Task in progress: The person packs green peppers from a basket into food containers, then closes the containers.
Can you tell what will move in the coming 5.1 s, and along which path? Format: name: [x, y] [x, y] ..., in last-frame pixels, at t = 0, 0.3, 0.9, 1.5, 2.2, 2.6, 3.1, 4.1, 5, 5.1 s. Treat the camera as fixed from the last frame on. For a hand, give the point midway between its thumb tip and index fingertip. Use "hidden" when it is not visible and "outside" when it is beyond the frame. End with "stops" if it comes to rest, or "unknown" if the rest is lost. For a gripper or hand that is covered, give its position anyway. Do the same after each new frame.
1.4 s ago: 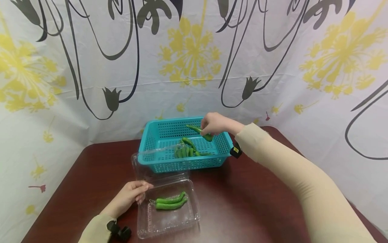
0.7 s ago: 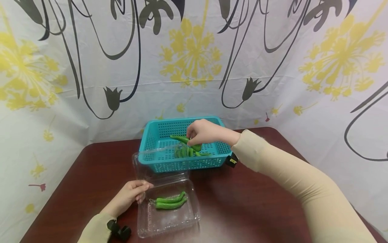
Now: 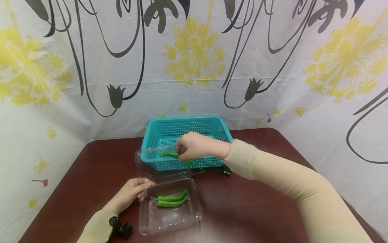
curved dark green pepper: [176, 155] [172, 164] [167, 190] [165, 206] [165, 213] stops
right hand: [181, 158] [178, 168] [176, 191] [177, 206] [178, 210] [179, 210] [179, 211] [178, 210] [198, 174] [199, 168]

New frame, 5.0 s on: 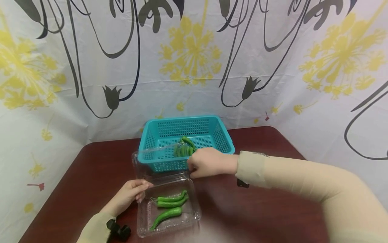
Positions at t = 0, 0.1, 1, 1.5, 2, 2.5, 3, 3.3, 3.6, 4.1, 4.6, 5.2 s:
light green pepper: [196, 153] [196, 153] [196, 153] [196, 153] [196, 153] [197, 152] [198, 152] [199, 151] [200, 151] [201, 150] [202, 149] [201, 146]
right hand: [196, 175] [196, 168] [197, 143] [197, 144] [200, 149] [199, 154] [200, 155] [201, 154] [202, 152] [201, 150] [200, 146] [200, 143]

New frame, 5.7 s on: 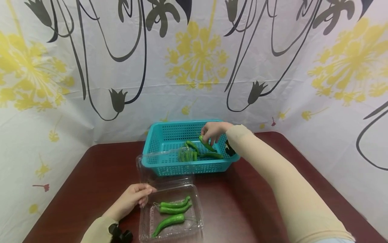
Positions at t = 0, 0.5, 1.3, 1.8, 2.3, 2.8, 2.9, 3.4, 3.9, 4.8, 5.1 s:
light green pepper: [207, 144] [209, 142] [212, 146] [206, 156] [195, 180] [183, 201] [180, 206] [180, 221] [180, 225] stops
right hand: [207, 140] [209, 138] [211, 142] [204, 153] [192, 176] [180, 200] [178, 206] [176, 220] [175, 226] [173, 229] [173, 230]

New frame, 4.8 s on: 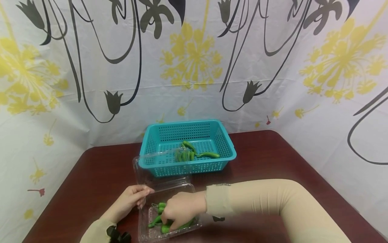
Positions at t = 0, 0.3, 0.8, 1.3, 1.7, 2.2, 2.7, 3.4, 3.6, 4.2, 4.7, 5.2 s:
right hand: [171, 229] [171, 230] [168, 218] [182, 176] [199, 144] [200, 139] [204, 145] [206, 150] [207, 151] [209, 154] [209, 154] [206, 151]

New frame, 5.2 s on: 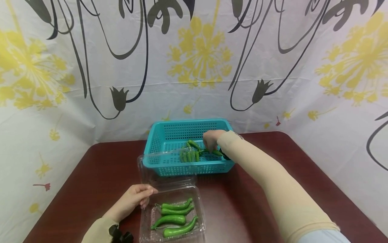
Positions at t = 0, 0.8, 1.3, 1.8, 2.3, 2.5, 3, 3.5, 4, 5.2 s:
thick tapered green pepper: [215, 152] [215, 142] [215, 138] [217, 139] [210, 150] [205, 157] [192, 176] [181, 199] [177, 209] [177, 213]
right hand: [212, 151] [214, 141] [215, 137] [217, 138] [209, 149] [204, 155] [189, 175] [180, 199] [180, 208] [176, 214]

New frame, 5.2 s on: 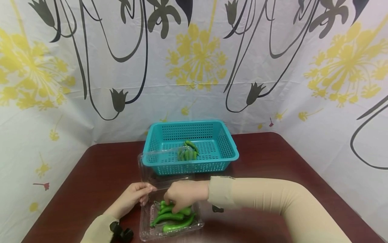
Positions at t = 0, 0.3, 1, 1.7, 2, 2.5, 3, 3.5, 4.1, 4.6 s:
right hand: [175, 210] [174, 201] [199, 150] [194, 135] [194, 136] [193, 137] [192, 140] [192, 142] [189, 144] [189, 146]

